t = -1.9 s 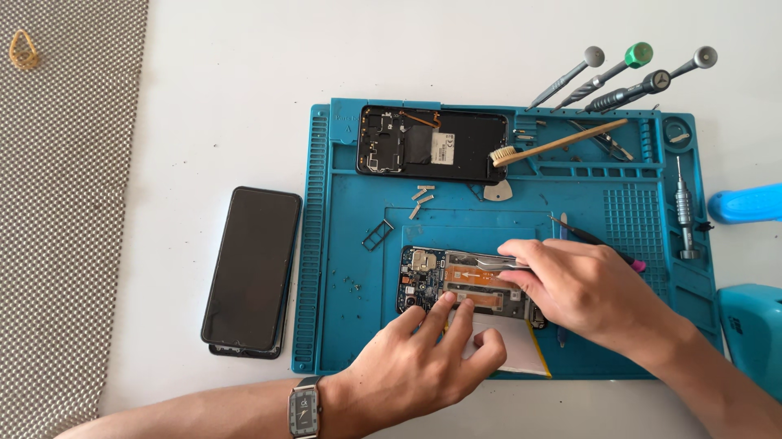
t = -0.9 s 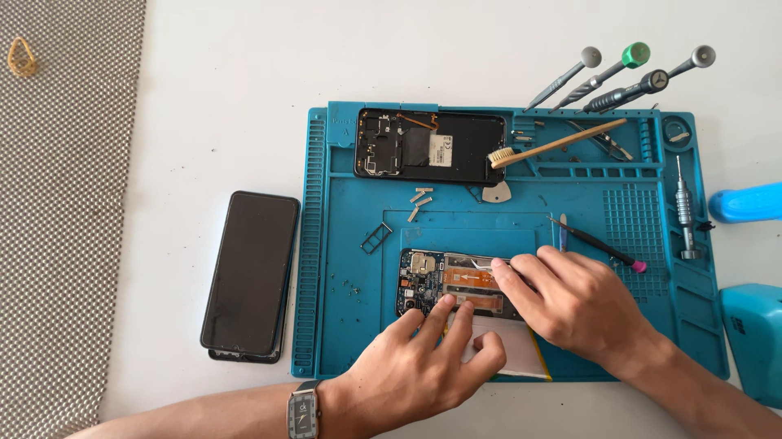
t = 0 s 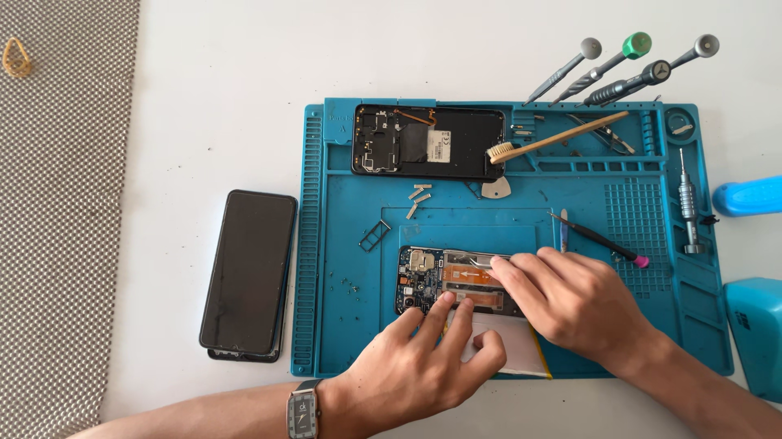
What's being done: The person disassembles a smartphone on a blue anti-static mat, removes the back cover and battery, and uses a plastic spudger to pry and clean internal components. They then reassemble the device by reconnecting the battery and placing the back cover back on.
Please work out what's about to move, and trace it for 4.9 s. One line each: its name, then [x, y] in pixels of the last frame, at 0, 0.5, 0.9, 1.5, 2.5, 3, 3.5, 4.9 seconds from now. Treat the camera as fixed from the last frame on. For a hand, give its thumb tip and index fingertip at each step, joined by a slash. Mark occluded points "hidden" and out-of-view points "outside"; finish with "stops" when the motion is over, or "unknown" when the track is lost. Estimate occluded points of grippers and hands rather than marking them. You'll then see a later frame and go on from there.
right hand: [521, 284]/[503, 256] [513, 280]/[497, 255] [504, 283]/[497, 257] [508, 277]/[496, 252] stops

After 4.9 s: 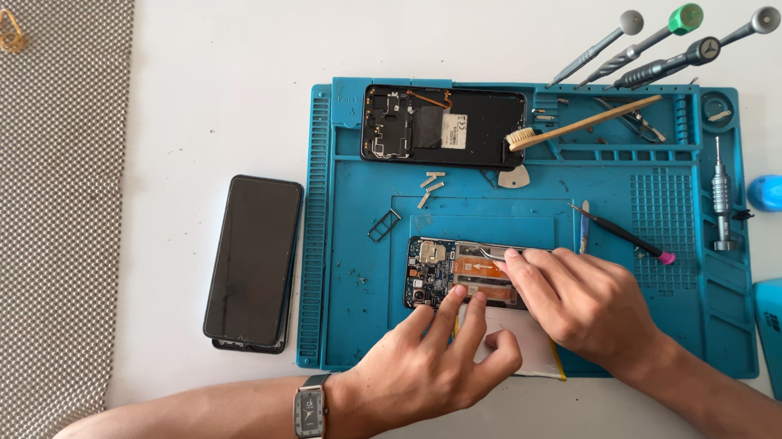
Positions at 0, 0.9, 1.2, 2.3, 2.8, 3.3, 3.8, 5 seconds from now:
curved metal tweezers: [505, 260] [511, 256] [506, 257] [505, 259] [504, 257] [505, 252] [488, 274] [562, 286]
right hand: [529, 276]/[516, 251] [534, 265]/[526, 246] [532, 274]/[520, 251] [531, 276]/[516, 251] [528, 270]/[517, 249] [500, 269]/[509, 248] [518, 272]/[493, 240] [570, 308]/[569, 272]

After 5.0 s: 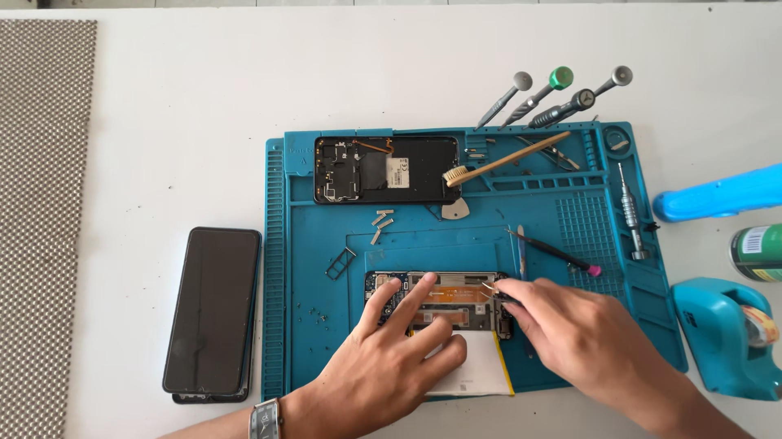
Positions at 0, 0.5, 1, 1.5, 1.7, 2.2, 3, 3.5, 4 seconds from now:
white phone battery with yellow edges: [466, 363] [466, 363] [460, 306] [457, 299] [456, 300] [457, 300] [453, 303] [460, 325] [462, 323]
curved metal tweezers: [503, 295] [497, 280] [521, 278] [524, 280] [515, 265] [519, 285] [503, 295] [500, 278] [501, 279]
left hand: [439, 364]/[449, 351] [437, 356]/[441, 347] [448, 323]/[450, 273] [444, 322]/[446, 266] [443, 322]/[445, 266] [445, 320]/[426, 266] [448, 345]/[431, 274] [439, 339]/[442, 309] [440, 340]/[442, 305]
right hand: [513, 314]/[506, 282] [527, 308]/[505, 278] [503, 282]/[510, 281] [505, 283]/[507, 281] [510, 271]/[514, 268] [495, 302]/[489, 272] [483, 308]/[469, 290] [481, 298]/[474, 262] [489, 288]/[478, 271]

